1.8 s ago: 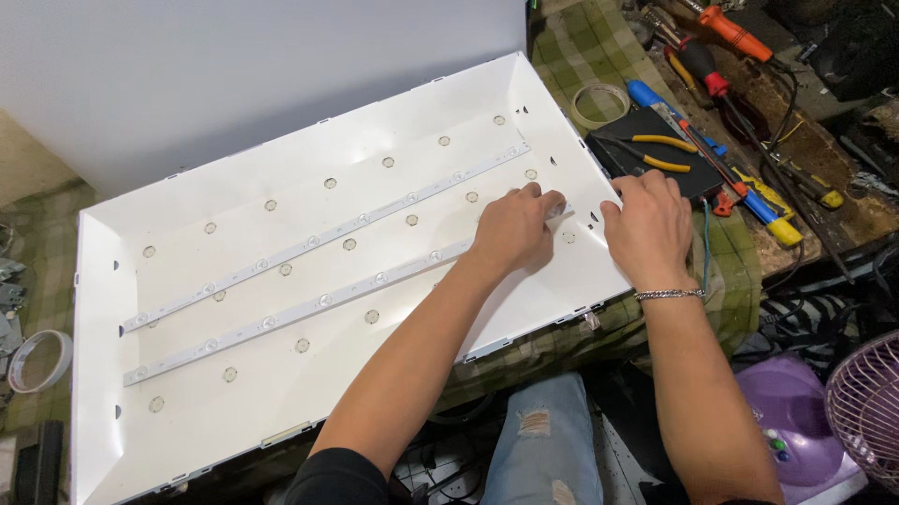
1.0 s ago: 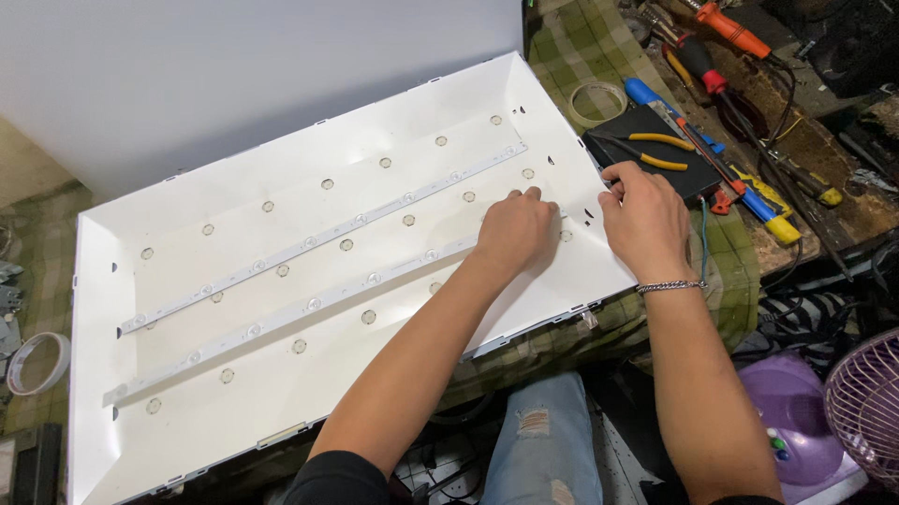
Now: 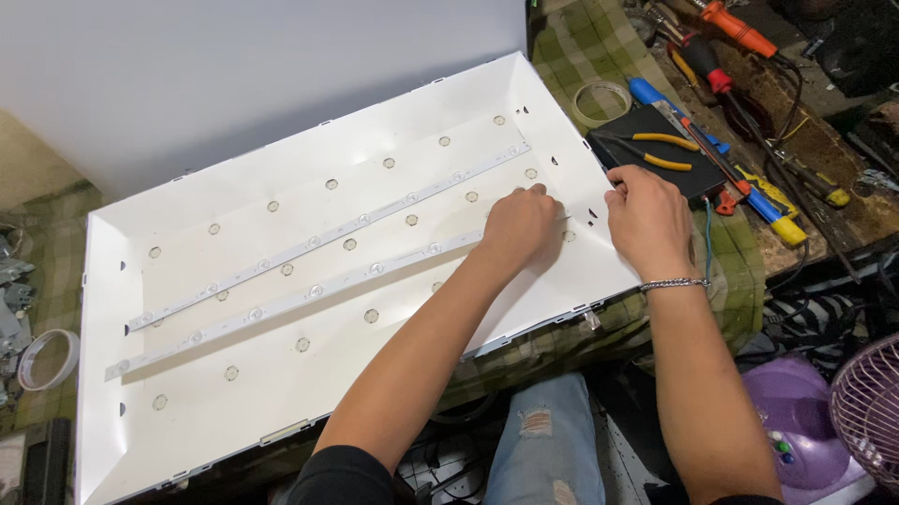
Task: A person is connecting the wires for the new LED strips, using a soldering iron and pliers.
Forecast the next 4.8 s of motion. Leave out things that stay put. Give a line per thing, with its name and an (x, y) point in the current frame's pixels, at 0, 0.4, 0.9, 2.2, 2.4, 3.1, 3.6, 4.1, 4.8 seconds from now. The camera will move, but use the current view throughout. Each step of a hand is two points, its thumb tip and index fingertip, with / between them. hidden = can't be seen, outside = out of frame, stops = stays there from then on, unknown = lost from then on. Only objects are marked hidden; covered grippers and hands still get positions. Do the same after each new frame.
long white LED strip: (344, 281) (345, 278) (337, 276) (336, 283) (347, 292) (345, 281) (343, 290) (345, 284) (363, 271)
left hand: (540, 222)/(543, 220) (540, 219)/(543, 217) (540, 215)/(545, 214) (543, 212)/(547, 215) (545, 211)/(551, 211) (536, 217)/(552, 208) (534, 222)/(552, 217) (535, 218)/(557, 218) (545, 215)/(560, 211)
right hand: (615, 192)/(612, 176) (616, 197)/(613, 177) (616, 196)/(609, 181) (603, 192)/(602, 181) (604, 191)/(602, 178) (570, 239)/(564, 236) (559, 239)/(555, 243) (560, 232)/(551, 233) (549, 258)/(555, 254)

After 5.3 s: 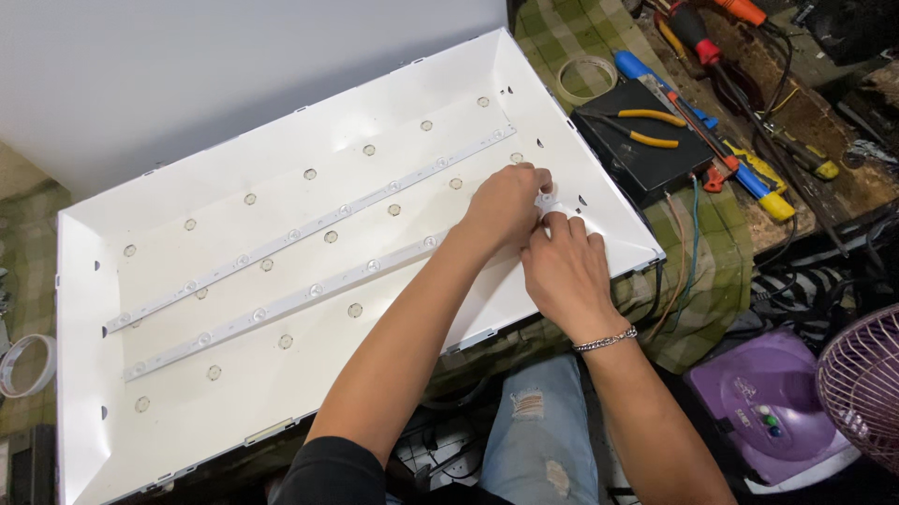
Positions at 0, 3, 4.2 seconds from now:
long white LED strip: (344, 279) (389, 275) (329, 296)
left hand: (530, 212)/(542, 194) (283, 360)/(252, 321) (287, 358)/(274, 318)
right hand: (528, 250)/(538, 247) (579, 208)/(570, 207) (555, 211)/(540, 203)

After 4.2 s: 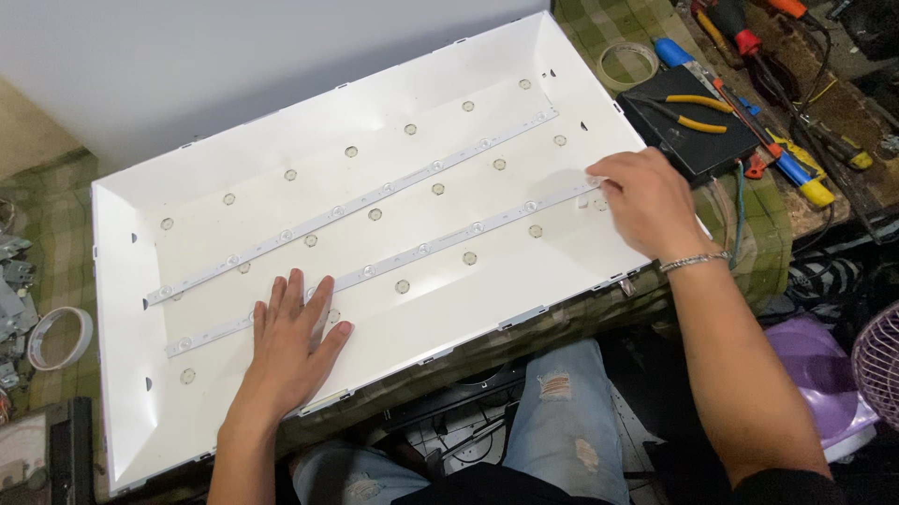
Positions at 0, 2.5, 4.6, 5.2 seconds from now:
long white LED strip: (386, 264) (379, 277) (408, 264) (378, 267)
left hand: (347, 323)/(329, 285) (270, 351)/(212, 341) (250, 355)/(199, 337) (257, 358)/(206, 336)

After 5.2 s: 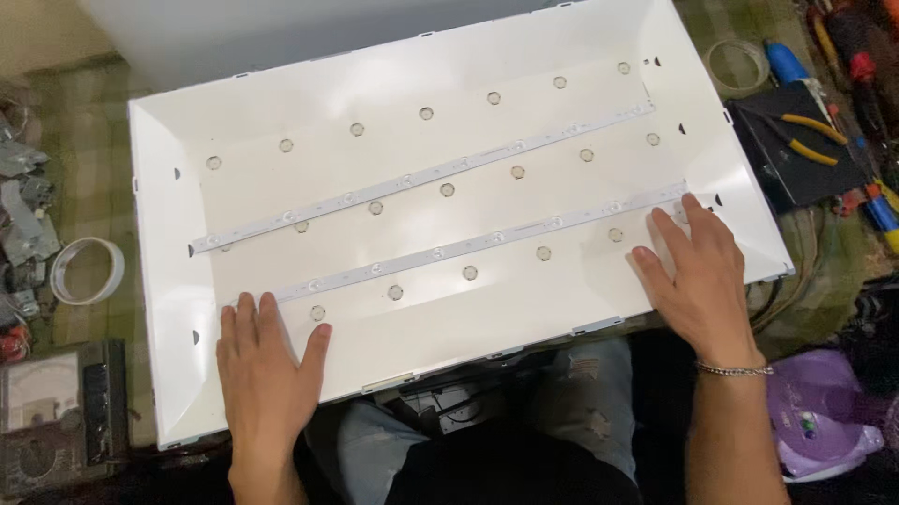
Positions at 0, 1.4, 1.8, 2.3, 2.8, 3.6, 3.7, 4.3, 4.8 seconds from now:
left hand: (321, 328)/(262, 296) (316, 329)/(255, 308) (315, 330)/(254, 307) (313, 333)/(248, 307) (608, 251)/(607, 196) (626, 251)/(617, 199) (621, 251)/(615, 206) (596, 252)/(615, 205) (480, 262)/(465, 194)
right hand: (640, 253)/(654, 215) (638, 246)/(649, 211) (630, 239)/(642, 209) (642, 239)/(658, 205) (654, 215)/(675, 227) (658, 226)/(655, 241) (649, 229)/(653, 241) (612, 249)/(616, 263) (678, 217)/(671, 193)

